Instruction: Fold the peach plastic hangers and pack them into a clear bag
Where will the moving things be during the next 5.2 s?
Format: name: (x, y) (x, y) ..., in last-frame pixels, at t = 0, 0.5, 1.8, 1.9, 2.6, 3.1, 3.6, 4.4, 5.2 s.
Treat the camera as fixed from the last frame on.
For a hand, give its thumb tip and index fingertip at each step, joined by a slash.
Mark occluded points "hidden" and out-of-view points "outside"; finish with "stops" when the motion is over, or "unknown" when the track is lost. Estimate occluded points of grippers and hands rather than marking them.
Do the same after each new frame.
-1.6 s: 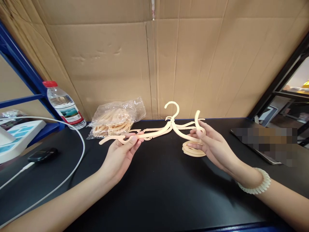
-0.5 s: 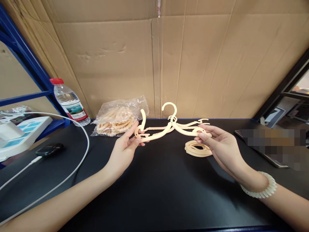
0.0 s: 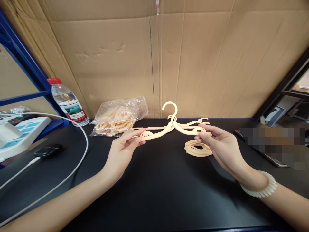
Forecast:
peach plastic folding hanger: (173, 126) (172, 128) (168, 161) (169, 160) (167, 159) (167, 158) (169, 163) (171, 164) (176, 150)
left hand: (144, 137)/(145, 129) (143, 135)/(139, 128) (160, 150)/(159, 139) (162, 152)/(163, 144) (163, 158)/(167, 152) (164, 155)/(165, 150) (169, 160)/(174, 161) (168, 167)/(167, 176) (168, 164)/(168, 151)
right hand: (200, 131)/(198, 124) (201, 131)/(197, 124) (176, 162)/(174, 164) (176, 163)/(174, 164) (172, 168)/(171, 168) (172, 164)/(173, 169) (171, 170)/(169, 173) (182, 161)/(174, 147) (192, 138)/(187, 135)

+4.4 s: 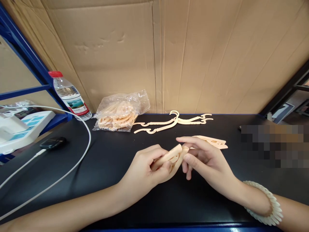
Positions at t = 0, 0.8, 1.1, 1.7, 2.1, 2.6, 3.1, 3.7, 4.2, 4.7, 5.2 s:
peach plastic folding hanger: (173, 159) (178, 143) (205, 127) (211, 136) (212, 137) (209, 142) stops
peach plastic folding hanger: (176, 121) (176, 121) (176, 121) (176, 121) (176, 121) (176, 121) (176, 121) (176, 120) (176, 119) (179, 115) (182, 108)
left hand: (170, 162)/(169, 171) (170, 158)/(170, 146) (163, 156)/(165, 143) (162, 155)/(165, 146) (163, 155)/(165, 146) (153, 141)/(153, 136) (152, 136)/(153, 132) (153, 134)/(154, 134) (153, 133)/(153, 135) (147, 128)/(147, 127) (142, 123)/(137, 121)
right hand: (184, 155)/(176, 141) (194, 133)/(190, 130) (214, 121)/(212, 121) (219, 135)/(219, 135) (219, 137)/(219, 137) (207, 121)/(205, 121) (200, 123)/(198, 123) (200, 118)/(197, 121) (202, 117)/(198, 119) (210, 113)/(206, 114) (220, 110)/(216, 110)

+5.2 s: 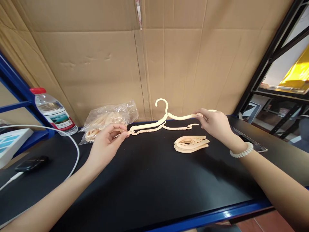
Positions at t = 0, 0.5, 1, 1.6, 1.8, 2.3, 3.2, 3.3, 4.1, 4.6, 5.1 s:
peach plastic folding hanger: (166, 116) (163, 117) (163, 119) (163, 118) (162, 116) (164, 117) (154, 125) (154, 124) (153, 137) (156, 162) (156, 160)
left hand: (131, 132)/(127, 131) (124, 131)/(101, 112) (123, 131)/(98, 115) (124, 133)/(108, 120) (124, 134)/(109, 121) (131, 138)/(111, 118) (139, 140)/(137, 134) (142, 145)/(140, 135) (127, 134)/(123, 133) (148, 150)/(146, 145) (149, 155)/(150, 147)
right hand: (198, 115)/(196, 115) (193, 118)/(190, 118) (190, 119)/(195, 110) (190, 120)/(191, 110) (188, 121)/(187, 116) (190, 118)/(189, 116) (182, 126)/(181, 123) (183, 126)/(181, 123) (183, 126)/(183, 122) (168, 146)/(164, 140) (160, 160)/(165, 163)

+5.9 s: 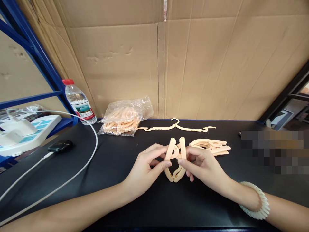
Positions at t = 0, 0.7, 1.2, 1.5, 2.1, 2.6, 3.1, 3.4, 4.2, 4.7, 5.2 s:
peach plastic folding hanger: (176, 160) (174, 162) (174, 161) (175, 161) (176, 162) (176, 165) (172, 155) (173, 155) (211, 129) (212, 140) (213, 141)
left hand: (171, 163)/(177, 153) (172, 160)/(177, 160) (171, 159)/(179, 158) (174, 161)/(181, 160) (175, 164)/(186, 154) (174, 166)/(187, 157) (169, 155)/(170, 152) (170, 156)/(171, 156) (164, 151)/(163, 143) (167, 152)/(166, 144) (167, 152)/(166, 145)
right hand: (176, 162)/(178, 164) (175, 167)/(173, 166) (174, 168)/(173, 165) (173, 167)/(172, 164) (183, 152)/(179, 145) (183, 153)/(176, 145) (186, 149)/(185, 147) (186, 150)/(185, 148) (221, 125)/(226, 126) (224, 138)/(225, 137) (222, 140)/(225, 140)

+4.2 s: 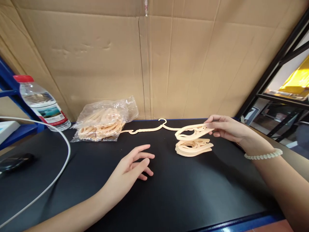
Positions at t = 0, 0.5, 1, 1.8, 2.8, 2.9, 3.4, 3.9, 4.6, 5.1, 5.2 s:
peach plastic folding hanger: (194, 131) (196, 142) (197, 143) (197, 143) (199, 151) stops
peach plastic folding hanger: (162, 126) (162, 126) (162, 126) (162, 126) (163, 126) (164, 126) (171, 117) (152, 132) (152, 139) stops
left hand: (149, 156)/(149, 147) (152, 158)/(152, 149) (152, 158)/(152, 149) (152, 159)/(152, 150) (151, 161)/(150, 149) (150, 162)/(150, 149) (144, 154)/(144, 143) (128, 138)/(135, 133) (126, 137)/(131, 141) stops
right hand: (204, 125)/(209, 126) (207, 137)/(208, 136) (205, 139)/(209, 138) (199, 150)/(189, 139) (182, 131)/(183, 132) (183, 129)/(184, 131) (199, 118)/(197, 120) (192, 132)/(186, 134) (195, 133)/(186, 136) (194, 135)/(187, 134) (192, 135)/(188, 133)

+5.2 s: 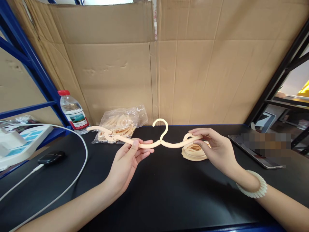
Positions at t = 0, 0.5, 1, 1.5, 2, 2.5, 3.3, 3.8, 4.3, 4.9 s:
peach plastic folding hanger: (161, 142) (168, 154) (171, 169) (172, 172) (180, 155) (171, 166) (171, 164) (171, 166) (166, 174) (168, 168)
left hand: (141, 139)/(144, 142) (149, 147)/(151, 150) (157, 152)/(160, 151) (155, 153)/(142, 130) (152, 151)/(153, 145) (163, 165)/(161, 155) (163, 164)/(169, 156) (168, 168)/(174, 164) (165, 168)/(170, 169) (167, 168)/(170, 163)
right hand: (196, 139)/(193, 136) (192, 139)/(183, 140) (179, 153)/(176, 163) (178, 155)/(178, 168) (195, 138)/(190, 147) (176, 162)/(174, 172) (174, 163)/(173, 172) (172, 169)/(168, 174) (169, 175)/(167, 175) (179, 155)/(175, 155)

